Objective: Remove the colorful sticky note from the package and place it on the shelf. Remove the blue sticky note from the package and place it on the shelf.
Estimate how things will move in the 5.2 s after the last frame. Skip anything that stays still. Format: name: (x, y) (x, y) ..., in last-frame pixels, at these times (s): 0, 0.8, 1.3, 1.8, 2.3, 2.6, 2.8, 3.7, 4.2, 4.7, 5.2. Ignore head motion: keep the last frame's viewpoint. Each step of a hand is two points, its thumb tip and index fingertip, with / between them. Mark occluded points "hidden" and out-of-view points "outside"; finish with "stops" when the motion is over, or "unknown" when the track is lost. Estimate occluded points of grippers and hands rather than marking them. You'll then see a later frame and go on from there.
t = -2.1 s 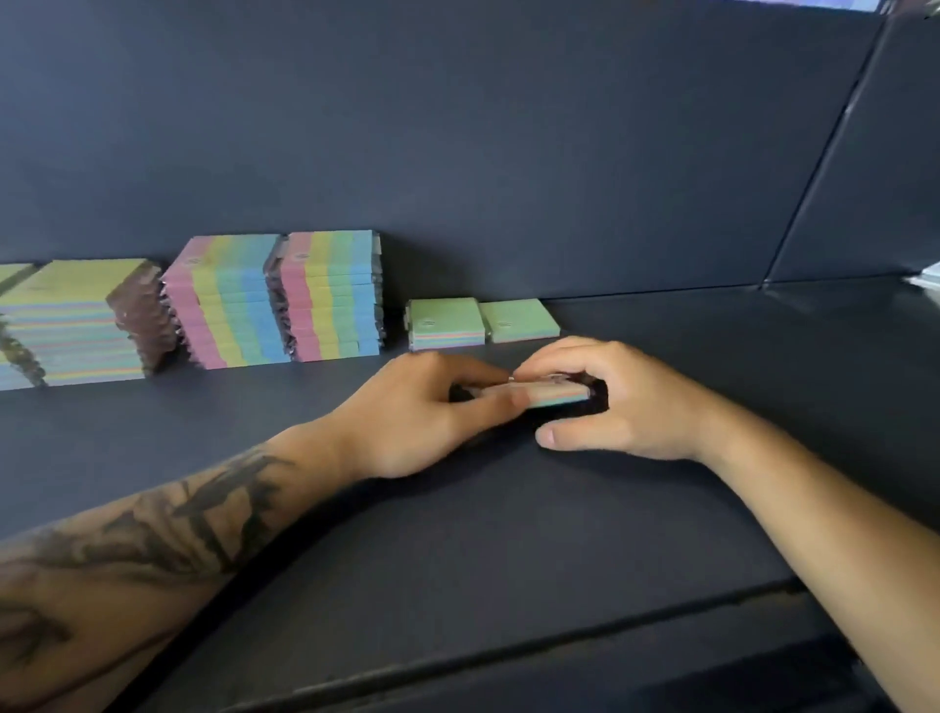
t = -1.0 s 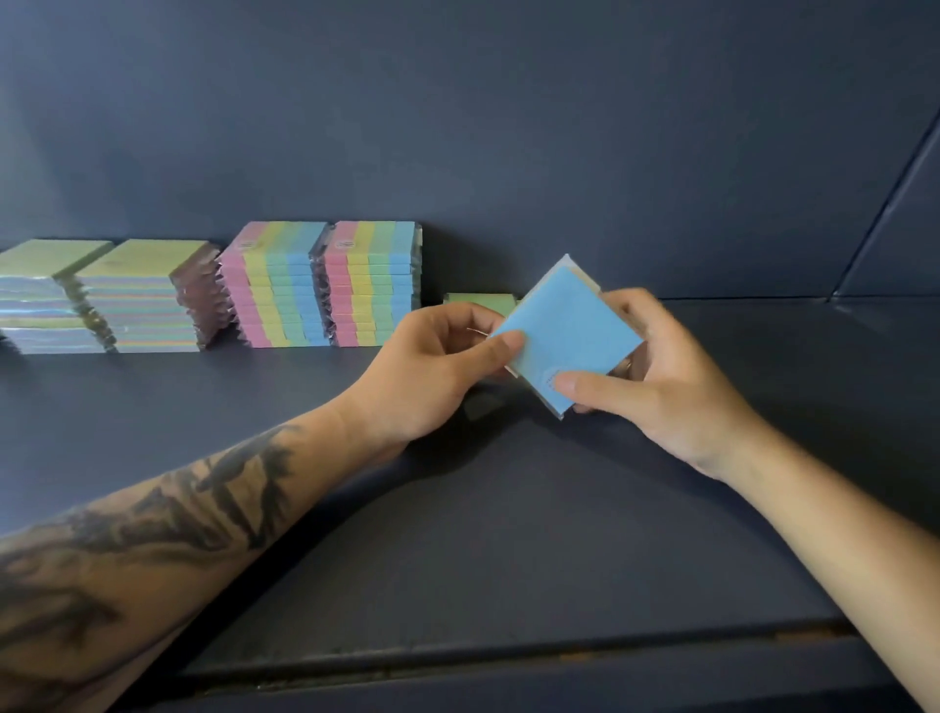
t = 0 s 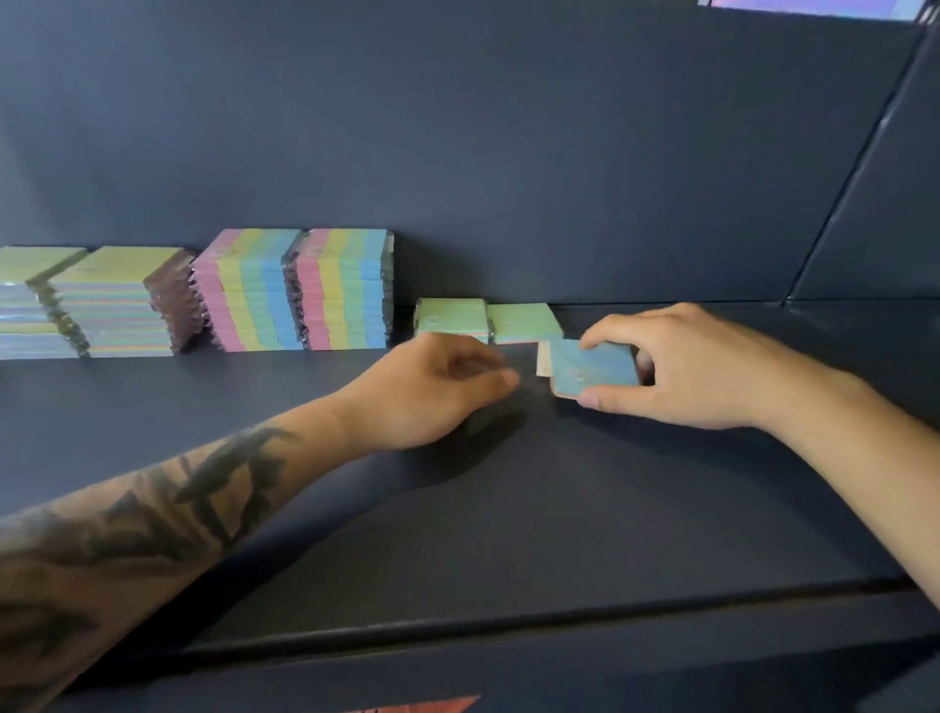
blue sticky note pack: (590, 369) (603, 321) (600, 320) (610, 317) stops
left hand: (519, 375)/(510, 376) (617, 408)/(576, 369) (618, 411)/(576, 368) (693, 505)/(594, 423) outside/(744, 564) outside outside outside outside outside outside
right hand: (583, 398)/(581, 349) (617, 330)/(606, 316) (622, 332)/(603, 307) (728, 437)/(703, 400) outside/(918, 556) outside outside outside outside outside outside

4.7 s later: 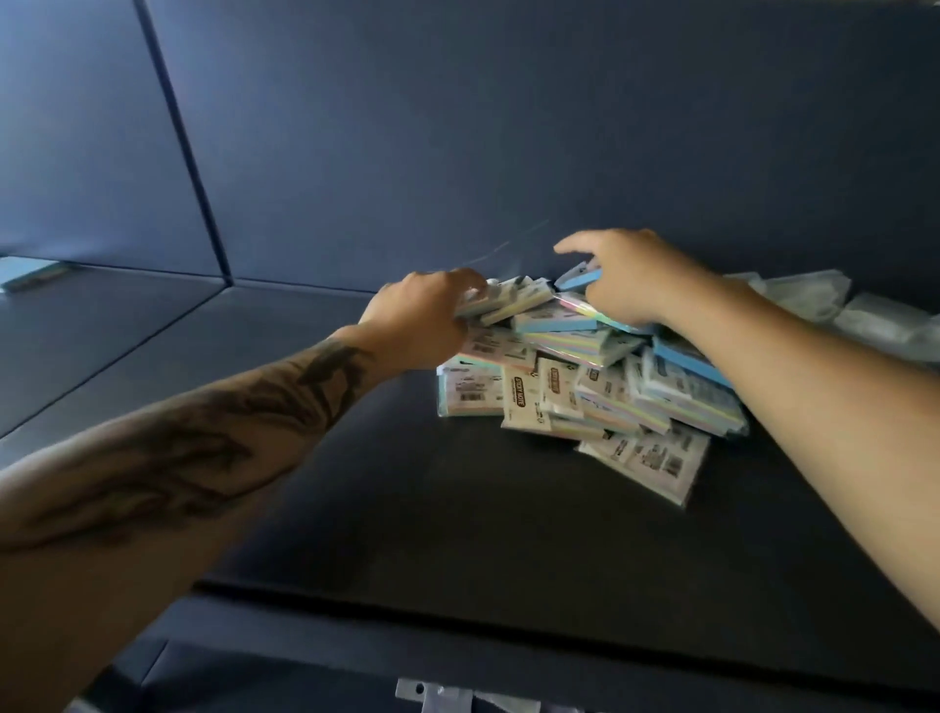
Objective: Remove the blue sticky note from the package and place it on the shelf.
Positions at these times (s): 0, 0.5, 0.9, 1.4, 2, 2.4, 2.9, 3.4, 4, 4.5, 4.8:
rainbow-striped sticky note pack: (579, 276) (561, 277) (425, 347) outside hidden outside outside outside outside outside outside
blue sticky note pack: (482, 298) (432, 325) (246, 428) outside hidden outside outside outside outside stops
left hand: (462, 321)/(487, 282) (387, 352)/(434, 305) (131, 494)/(229, 416) outside unknown
right hand: (605, 284)/(553, 246) (587, 291)/(551, 270) (460, 353)/(411, 313) outside unknown

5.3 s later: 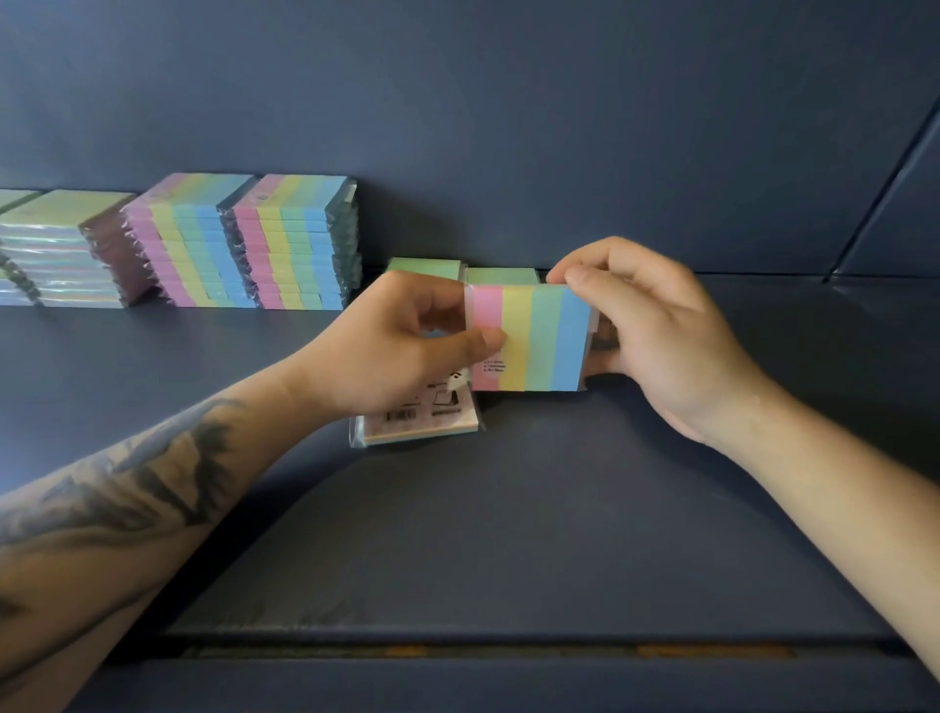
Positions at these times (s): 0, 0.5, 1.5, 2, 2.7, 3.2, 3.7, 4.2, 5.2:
rainbow-striped sticky note pack: (527, 338) (496, 304) (302, 187) (301, 189) (298, 180) stops
blue sticky note pack: (419, 412) (419, 412) (419, 412) (419, 412) (416, 396) (418, 331) (425, 307) (433, 309) (706, 305)
left hand: (491, 339)/(498, 346) (462, 294)/(476, 306) (223, 365)/(250, 334) (233, 367)/(258, 327) (393, 449)/(409, 368) (384, 271)/(369, 352) (388, 331)/(391, 325) (393, 310)/(404, 318) (660, 400)/(593, 371)
right hand: (568, 273)/(556, 295) (492, 375)/(503, 294) (261, 205)/(293, 184) (266, 203)/(289, 181) (393, 316)/(398, 296) (432, 330)/(437, 318) (436, 330)/(459, 307) (470, 301)/(490, 284) (710, 347)/(706, 286)

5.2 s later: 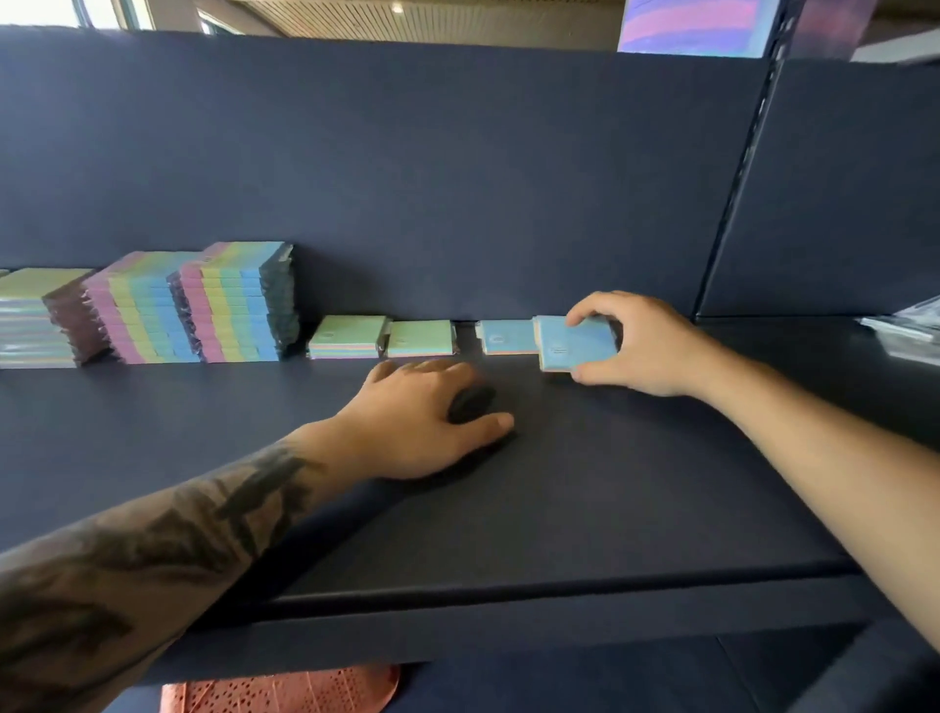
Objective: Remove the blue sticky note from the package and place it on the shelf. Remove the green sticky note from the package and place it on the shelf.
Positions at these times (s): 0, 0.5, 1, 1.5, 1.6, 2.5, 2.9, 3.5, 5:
green sticky note pack: hidden hidden hidden hidden (911, 329) (911, 329) (911, 329) (911, 329) (937, 375)
left hand: (514, 412)/(483, 399) (509, 426)/(490, 385) (508, 423)/(489, 385) (507, 425)/(488, 388) (509, 426)/(488, 390) outside/(665, 555) outside outside outside
right hand: (575, 374)/(569, 327) (574, 357)/(565, 328) (579, 350)/(561, 334) (605, 372)/(593, 327) (606, 397)/(603, 362) outside/(789, 573) outside outside outside

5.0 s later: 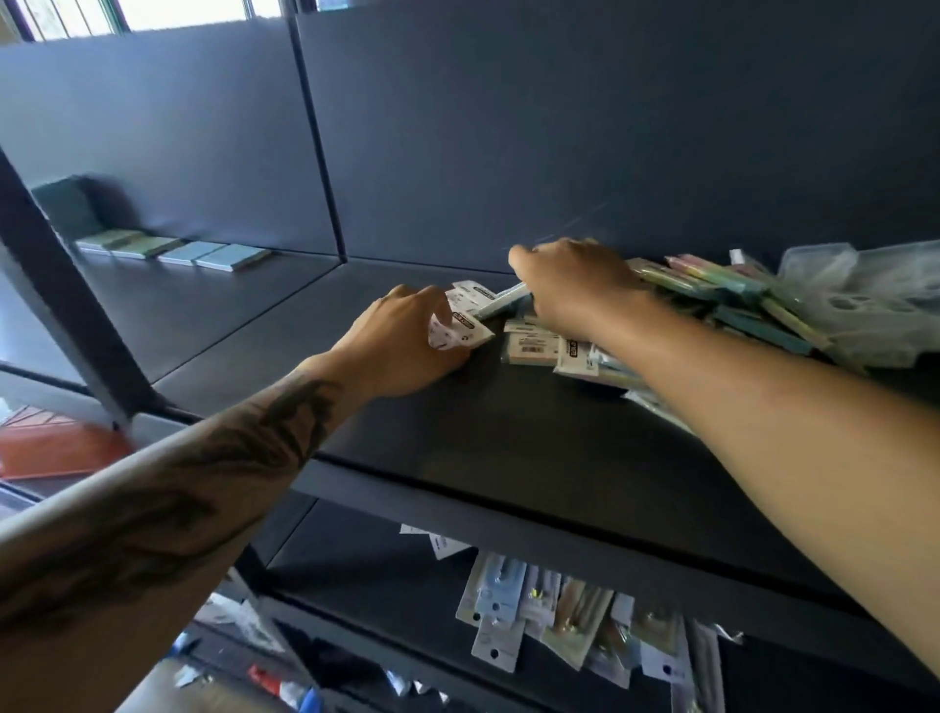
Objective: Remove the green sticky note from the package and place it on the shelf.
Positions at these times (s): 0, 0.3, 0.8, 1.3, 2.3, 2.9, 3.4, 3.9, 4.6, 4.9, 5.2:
green sticky note pack: (458, 331) (427, 357) (103, 482) outside outside (65, 277) (50, 271) (40, 245) (25, 246) (21, 239) (81, 243)
blue sticky note pack: (504, 300) (464, 304) (161, 416) outside outside (53, 280) (30, 273) stops
left hand: (470, 351)/(451, 319) (434, 377)/(414, 335) (44, 549)/(58, 442) outside outside (46, 287)/(69, 274) (19, 285)/(83, 260) (10, 229)/(62, 244) (31, 242)/(44, 253) (20, 234)/(46, 254) (21, 279)/(85, 260)
right hand: (557, 274)/(536, 272) (517, 294)/(491, 288) (243, 404)/(223, 397) outside outside (111, 299)/(98, 285) (93, 254)/(77, 247) (56, 251)/(59, 237) (25, 251)/(49, 233) (29, 268)/(50, 232) (98, 265)/(105, 241)

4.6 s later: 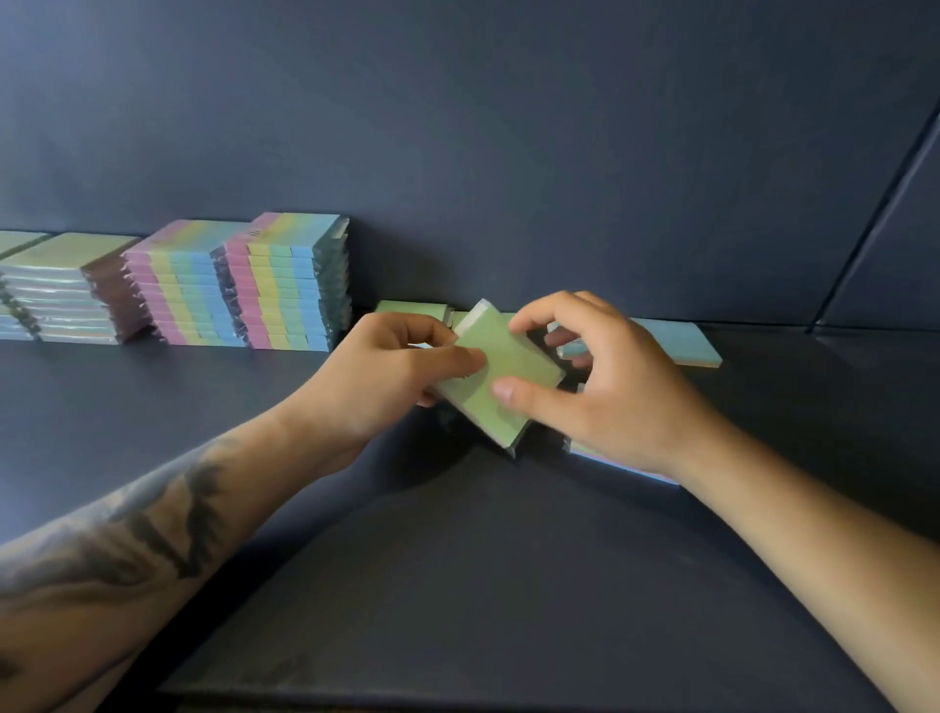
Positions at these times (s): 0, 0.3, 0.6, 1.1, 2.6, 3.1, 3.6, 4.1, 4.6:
green sticky note pack: (496, 375) (504, 364) (505, 347) (478, 325) stops
blue sticky note pack: (609, 457) (609, 457) (609, 457) (609, 457) (580, 418) (558, 393) (546, 435) (575, 399) (593, 329)
left hand: (483, 363)/(462, 378) (500, 352)/(474, 381) (490, 447)/(472, 374) (479, 449)/(467, 375) (515, 409)/(518, 411) (528, 417)/(526, 403) (526, 407)/(517, 427) (514, 423)/(539, 421) (528, 475)/(533, 402)
right hand: (496, 387)/(514, 340) (485, 418)/(497, 337) (512, 382)/(498, 334) (490, 349)/(469, 324) (584, 379)/(590, 417) (570, 419)/(599, 381) (541, 502)/(527, 402) (564, 462)/(561, 371) (585, 354)/(589, 328)

